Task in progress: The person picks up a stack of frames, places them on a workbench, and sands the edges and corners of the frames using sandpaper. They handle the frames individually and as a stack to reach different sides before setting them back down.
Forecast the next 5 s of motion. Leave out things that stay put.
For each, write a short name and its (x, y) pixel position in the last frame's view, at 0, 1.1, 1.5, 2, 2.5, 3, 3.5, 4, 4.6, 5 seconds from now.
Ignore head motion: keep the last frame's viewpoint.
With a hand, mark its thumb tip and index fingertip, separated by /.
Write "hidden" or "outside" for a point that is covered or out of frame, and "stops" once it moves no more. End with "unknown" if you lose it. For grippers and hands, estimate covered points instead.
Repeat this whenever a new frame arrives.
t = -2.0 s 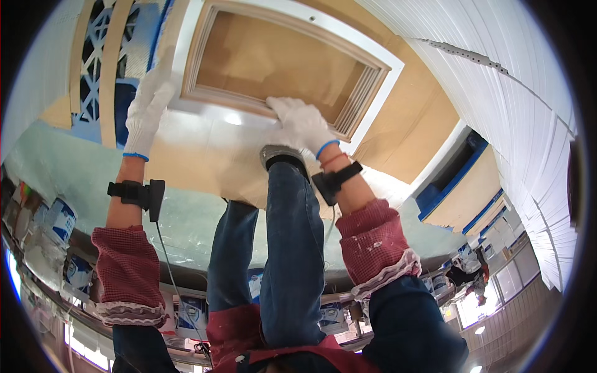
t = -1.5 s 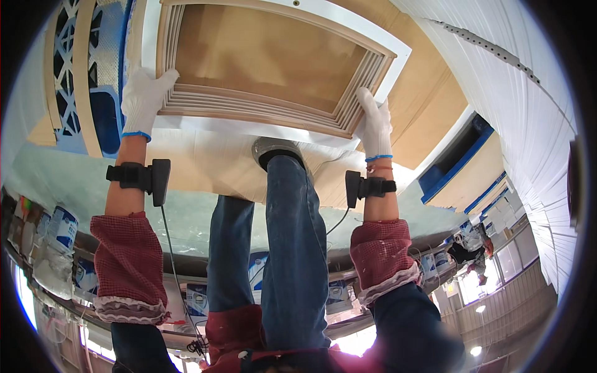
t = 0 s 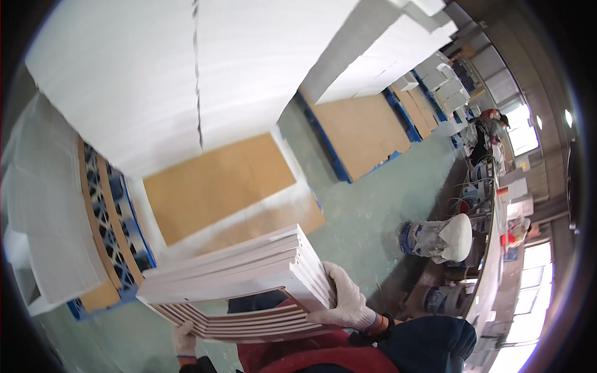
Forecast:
stack of white wooden frames: (238, 294) (456, 246) (476, 255) (485, 266) (483, 272) (470, 270) (470, 269) (485, 274) stops
folded reddish-brown sandpaper: hidden (469, 331) (469, 331) (469, 331) (469, 331) (469, 331) (480, 309) (489, 286) (489, 284) (490, 296)
left hand: (190, 323)/(186, 311) (448, 200)/(436, 199) (479, 212)/(471, 214) (490, 229)/(485, 231) (491, 243)/(487, 244) (488, 247)/(487, 245) (489, 247)/(488, 245) (479, 261)/(480, 271) stops
right hand: (309, 318)/(325, 265) (465, 282)/(458, 281) (476, 294)/(469, 293) (482, 295)/(478, 294) (483, 292)/(472, 298) (479, 308)/(478, 309) (470, 323)/(469, 325) (481, 282)/(483, 289) (482, 279)/(483, 283) (484, 294)/(483, 296)

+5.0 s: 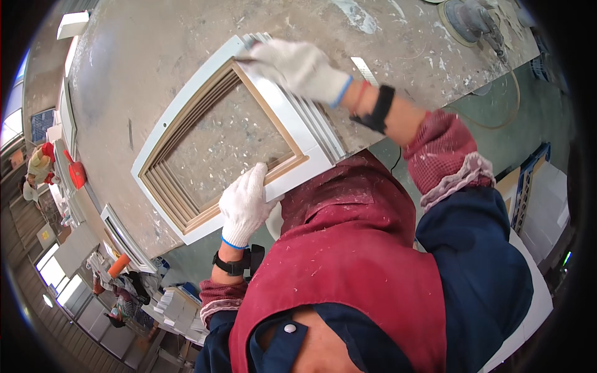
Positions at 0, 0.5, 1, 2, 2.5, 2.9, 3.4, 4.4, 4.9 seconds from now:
folded reddish-brown sandpaper: (250, 58) (258, 63) (267, 58) hidden hidden hidden (321, 119) (299, 120) (311, 134)
left hand: (277, 198)/(263, 168) (278, 200)/(265, 165) (279, 200)/(265, 165) (268, 200)/(261, 170) (267, 197)/(259, 170) (267, 199)/(259, 169) (266, 193)/(251, 162) (265, 197)/(250, 170) (264, 197)/(251, 169)
right hand: (250, 72)/(248, 60) (264, 78)/(255, 68) (263, 73)/(254, 53) (263, 55)/(262, 50) (257, 41)/(259, 45) (285, 88)/(282, 81) (319, 140)/(320, 130) (293, 133)/(282, 117) (301, 145)/(294, 130)

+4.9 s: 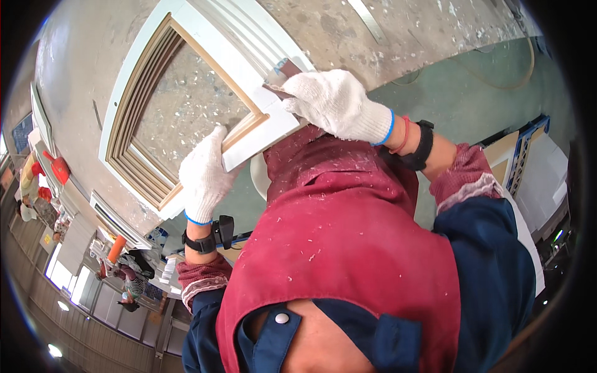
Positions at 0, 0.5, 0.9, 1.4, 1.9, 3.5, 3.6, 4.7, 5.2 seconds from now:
stack of white wooden frames: (191, 104) (190, 104) (185, 111) (180, 112) (179, 112) (185, 110) (185, 110) (180, 114) (180, 117)
folded reddish-brown sandpaper: (284, 79) (306, 88) (268, 101) (242, 86) (242, 83) hidden hidden hidden (303, 97)
left hand: (241, 157)/(222, 128) (246, 156)/(223, 126) (246, 157)/(218, 129) (248, 162)/(224, 128) (247, 164)/(225, 132) (246, 162)/(222, 130) (246, 162)/(222, 131) (241, 169)/(219, 138) (240, 164)/(217, 134)
right hand: (275, 94)/(265, 76) (306, 112)/(299, 95) (290, 122)/(277, 114) (248, 95)/(236, 93) (252, 93)/(232, 90) outside outside outside (313, 93)/(296, 72)

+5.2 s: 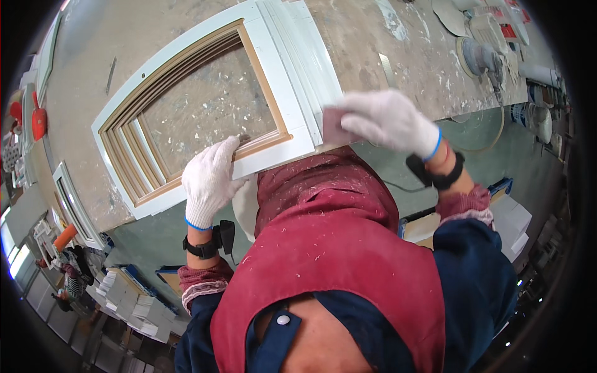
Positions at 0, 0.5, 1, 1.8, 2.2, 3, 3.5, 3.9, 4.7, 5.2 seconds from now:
stack of white wooden frames: (205, 110) (207, 112) (212, 106) (263, 131) (260, 133) (234, 95) (232, 94) (213, 68) (209, 93) (252, 108)
folded reddish-brown sandpaper: (337, 125) (358, 40) outside outside outside hidden hidden hidden hidden hidden
left hand: (244, 177)/(233, 140) (116, 179)/(104, 177) (144, 167)/(140, 156) (195, 193)/(179, 182) (195, 197)/(189, 190) (169, 172)/(145, 169) (132, 192)/(124, 189) (126, 174)/(116, 169) (168, 175)/(126, 164) (243, 192)/(162, 180)
right hand: (347, 124)/(335, 105) (357, 43)/(356, 26) (334, 58)/(331, 46) (376, 99)/(378, 81) (367, 86)/(368, 79) (391, 30)/(369, 14) outside outside unknown

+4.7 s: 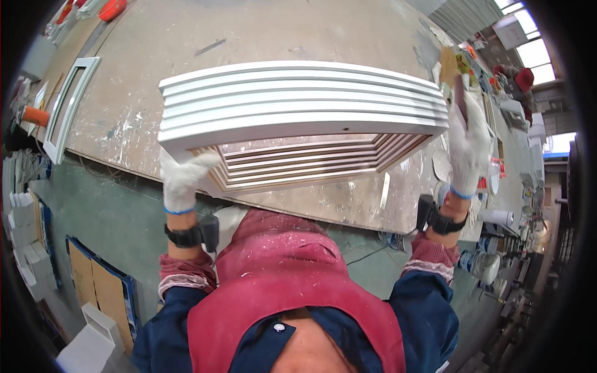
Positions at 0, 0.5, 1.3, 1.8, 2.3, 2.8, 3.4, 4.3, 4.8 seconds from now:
stack of white wooden frames: (300, 129) (324, 156) (328, 156) (323, 161) (316, 170) (334, 178) (345, 202) (334, 230) (337, 224)
folded reddish-brown sandpaper: (459, 95) (469, 117) (456, 101) (446, 91) (400, 105) (290, 146) (403, 116) (363, 202) (459, 173)
left hand: (218, 154)/(187, 115) (269, 207)/(209, 153) (249, 200)/(218, 166) (268, 202)/(214, 147) (269, 202)/(215, 153) (288, 215)/(231, 165) (291, 203)/(245, 164) (287, 228)/(259, 202) (260, 219)/(248, 187)
right hand: (459, 107)/(464, 91) (471, 133)/(473, 120) unknown

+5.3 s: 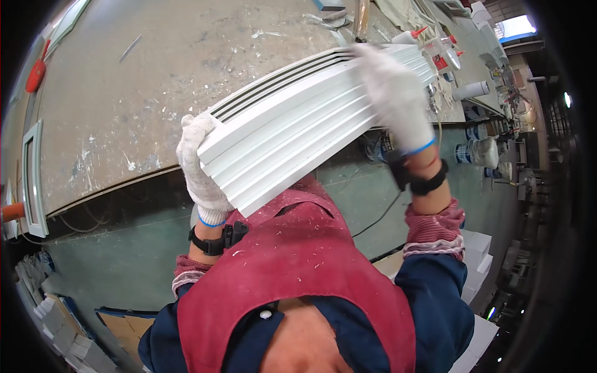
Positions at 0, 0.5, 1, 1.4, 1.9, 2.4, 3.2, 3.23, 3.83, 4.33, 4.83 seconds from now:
stack of white wooden frames: (308, 123) (298, 111) (268, 78) (291, 110) (307, 127) (313, 122) (288, 133) (288, 133) (292, 131) (309, 131) (311, 128)
folded reddish-brown sandpaper: (359, 48) (308, 28) outside (380, 15) (418, 52) (279, 108) (361, 69) (372, 65) (408, 57) (410, 57) hidden
left hand: (239, 148)/(203, 120) (246, 142)/(191, 105) (240, 125)/(185, 91) (233, 132)/(183, 104) (244, 162)/(211, 133) (247, 163)/(217, 132) (251, 159)/(219, 128) (252, 159)/(221, 128) (253, 163)/(222, 129) (236, 164)/(208, 134) (240, 167)/(210, 135)
right hand: (356, 66)/(353, 42) (317, 58)/(314, 28) (347, 8)/outside (383, 24)/(386, 15) (417, 60)/(418, 53) (275, 151)/(249, 133) (354, 84)/(349, 66) (355, 82)/(350, 65) (401, 68)/(402, 63) (395, 68)/(397, 58) (413, 63)/(413, 60)

